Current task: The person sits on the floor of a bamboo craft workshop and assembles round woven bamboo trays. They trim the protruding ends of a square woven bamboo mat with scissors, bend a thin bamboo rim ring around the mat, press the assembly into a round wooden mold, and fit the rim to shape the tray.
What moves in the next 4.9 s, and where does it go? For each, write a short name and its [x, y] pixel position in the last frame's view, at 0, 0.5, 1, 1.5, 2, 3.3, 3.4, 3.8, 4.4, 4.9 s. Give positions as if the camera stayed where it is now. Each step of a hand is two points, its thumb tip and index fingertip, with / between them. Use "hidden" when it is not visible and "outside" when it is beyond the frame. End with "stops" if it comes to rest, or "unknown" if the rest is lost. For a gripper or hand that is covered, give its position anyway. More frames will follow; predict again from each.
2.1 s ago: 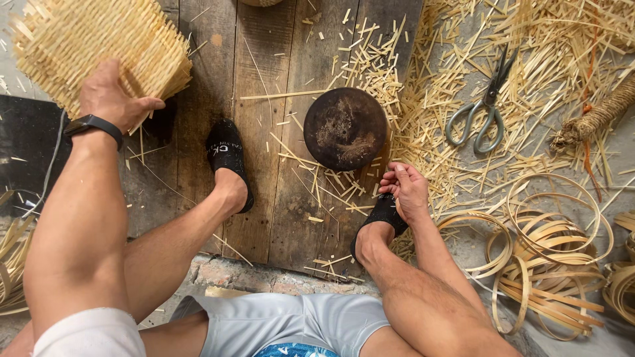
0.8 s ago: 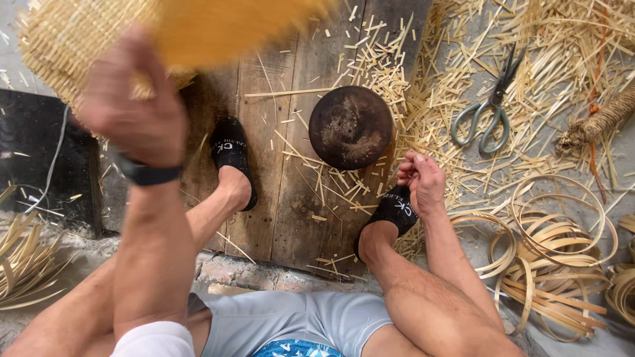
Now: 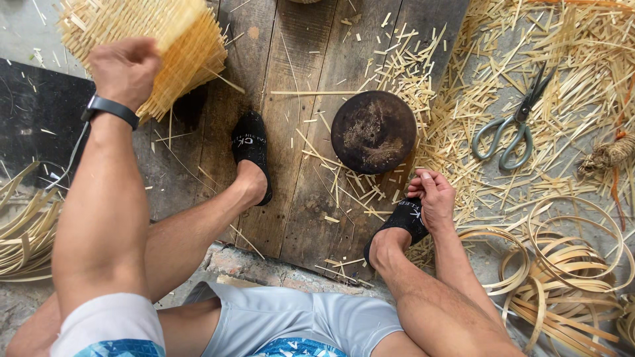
woven bamboo mat: [149, 45] [390, 137] [377, 135] [372, 138] stops
thin bamboo rim ring: [575, 236] [575, 236] [575, 236] [575, 236] [585, 230] [374, 187] [376, 192] [398, 203] [421, 261] [417, 258]
left hand: [143, 54]/[143, 44] [352, 176]/[372, 166] [336, 133]/[329, 127] [324, 136]/[301, 112] [306, 109]/[298, 97] [334, 145]/[333, 144] [337, 143]/[335, 143] [438, 242]/[432, 224] [395, 171]/[426, 179] [372, 87]/[374, 166]
right hand: [425, 174]/[418, 172] [430, 149]/[421, 142] [400, 148]/[412, 142] [455, 173]/[472, 171] [546, 247]/[549, 249] [386, 159]/[394, 154] [395, 170]/[404, 169] [457, 237]/[462, 227] [411, 196]/[427, 184] [399, 168]/[411, 180]

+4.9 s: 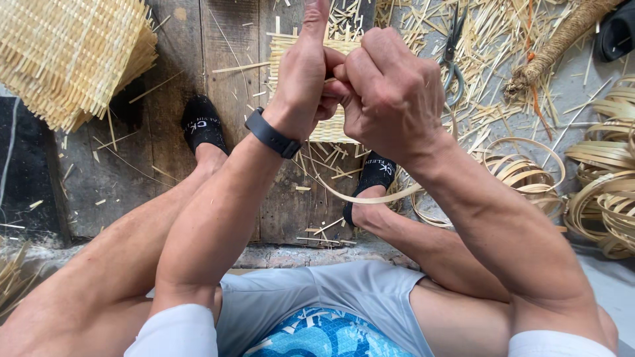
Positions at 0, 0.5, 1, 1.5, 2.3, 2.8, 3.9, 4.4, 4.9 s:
woven bamboo mat: [332, 124] [332, 124] [332, 124] [332, 124] [332, 124] [332, 124] [302, 49] [301, 47] [303, 53]
thin bamboo rim ring: [382, 159] [337, 68] [326, 75] [323, 93] [321, 94] [323, 91] [327, 90] stops
left hand: outside/[327, 85] [265, 29]/[282, 48] [268, 52]/[275, 54] [280, 86]/[277, 81] [285, 91]/[274, 82] [301, 94]/[269, 75] [319, 98]/[278, 87] stops
right hand: [349, 76]/[361, 81] [413, 43]/[390, 62] [376, 86]/[380, 82] [364, 96]/[367, 93] [362, 96]/[364, 94] [362, 93]/[365, 91] [317, 87]/[278, 50] [316, 87]/[281, 47] [316, 87]/[287, 44]

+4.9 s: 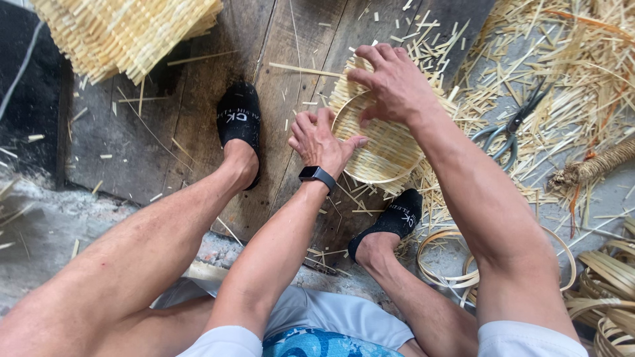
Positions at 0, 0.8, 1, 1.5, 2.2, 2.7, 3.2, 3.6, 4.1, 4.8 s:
woven bamboo mat: [383, 139] [376, 131] [373, 131] [365, 127] [367, 127] [370, 127] [395, 113] [374, 129] [385, 134] [418, 129]
thin bamboo rim ring: [377, 137] [374, 131] [369, 131] [365, 128] [366, 129] [368, 129] [381, 122] [376, 122] [400, 103] [374, 144]
left hand: [366, 141]/[330, 115] [334, 109]/[334, 97] [332, 110]/[330, 102] [323, 114]/[320, 107] [326, 114]/[321, 107] [333, 107]/[324, 100] [392, 80]/[392, 77] [391, 75]/[385, 84] [395, 115]/[397, 80] [390, 168]/[380, 112]
right hand: [365, 128]/[351, 75] [409, 146]/[420, 145] [407, 147]/[414, 145] [408, 131]/[410, 130] [409, 132]/[413, 128] [408, 131]/[417, 124] [333, 162]/[350, 124] [394, 83]/[392, 84] [528, 154]/[527, 155] [461, 152]/[497, 154]

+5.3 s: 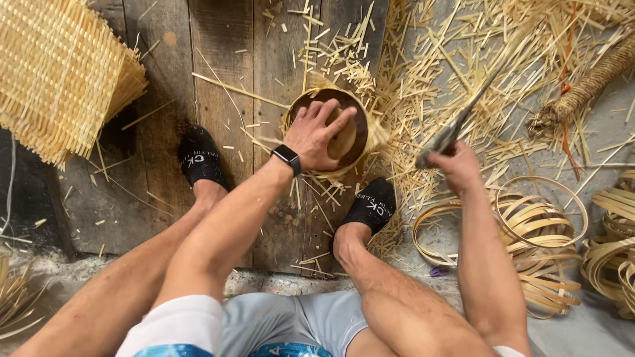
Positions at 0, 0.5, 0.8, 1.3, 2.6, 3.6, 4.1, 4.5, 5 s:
woven bamboo mat: [369, 131] [362, 120] [360, 118] [331, 95] [315, 94] [311, 98] stops
large green-handled scissors: [454, 129] [433, 126] [378, 151] [389, 138] [391, 124] [381, 125] stops
left hand: [341, 161]/[354, 103] [338, 156]/[330, 105] [337, 159]/[333, 107] [353, 156]/[337, 112] [331, 167]/[344, 116] [343, 163]/[333, 113] [333, 169]/[345, 120] [340, 167]/[342, 116] [322, 176]/[349, 128]
right hand: [423, 152]/[433, 149] [404, 144]/[393, 150] [364, 161]/[370, 179] [395, 155]/[415, 151] [405, 130]/[419, 133] [384, 137]/[411, 131] [386, 135]/[416, 129] [390, 139]/[417, 131] [394, 135]/[413, 139]

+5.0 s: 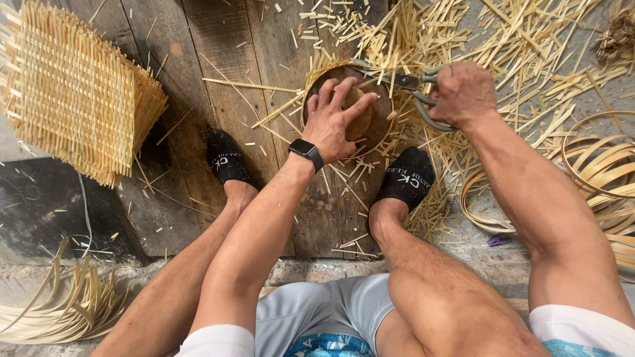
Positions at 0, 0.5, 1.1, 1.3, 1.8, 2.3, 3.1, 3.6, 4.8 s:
woven bamboo mat: [325, 69] [343, 103] [344, 109] [343, 109] [344, 113] hidden hidden hidden hidden
large green-handled scissors: [409, 82] [417, 82] [400, 83] [402, 83] [419, 76] [454, 54] [409, 79] [466, 44] [466, 44]
left hand: [351, 148]/[370, 89] [367, 134]/[355, 78] [356, 141]/[372, 97] [362, 140]/[367, 90] [352, 150]/[372, 96] [334, 151]/[374, 112] [347, 150]/[362, 95] [345, 69]/[336, 65] [335, 135]/[338, 132]
right hand: [427, 88]/[451, 87] [424, 89]/[455, 88] [414, 105]/[447, 80] [419, 106]/[447, 96] [433, 91]/[458, 88] [433, 78]/[460, 80] [421, 97]/[450, 85] [405, 110]/[413, 98] [392, 135]/[391, 136]

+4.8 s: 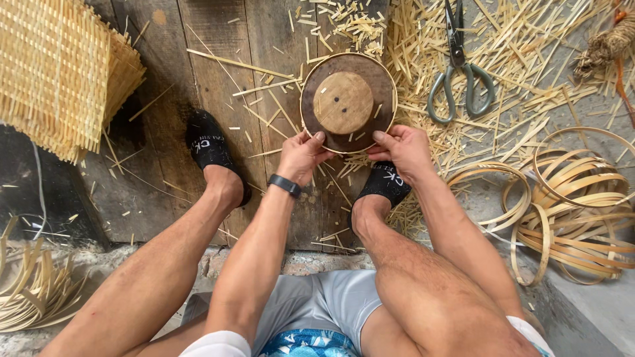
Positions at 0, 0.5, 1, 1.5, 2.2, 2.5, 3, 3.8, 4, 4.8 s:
woven bamboo mat: hidden [355, 92] [305, 84] [316, 68] outside outside stops
thin bamboo rim ring: [348, 103] [357, 98] [305, 84] [316, 68] outside outside stops
round dark wooden mold: [347, 103] [366, 106] [428, 104] [435, 111] [437, 115] [402, 108] [336, 83] hidden hidden hidden
woven bamboo mat: [50, 74] [50, 74] [50, 74] [50, 74] [50, 74] [50, 74] [50, 74] [333, 87] [336, 88] [325, 101]
thin bamboo rim ring: [585, 168] [585, 168] [585, 168] [585, 168] [585, 168] [585, 168] [585, 168] [585, 168] [585, 168] [613, 184]
left hand: [321, 129]/[325, 126] [333, 126]/[326, 103] [260, 95]/[276, 87] [290, 111]/[311, 99] outside [299, 17]/[290, 1] [169, 68]/[108, 26] [333, 160]/[338, 132] [296, 102]/[273, 83] [226, 89]/[201, 73]
right hand: [378, 133]/[376, 134] [363, 130]/[389, 102] [458, 123]/[433, 91] [458, 129]/[442, 102] [459, 134]/[454, 98] [439, 105]/[411, 90] [377, 106]/[371, 111] [383, 90]/[384, 81] [378, 92]/[382, 85] [538, 189]/[551, 187]

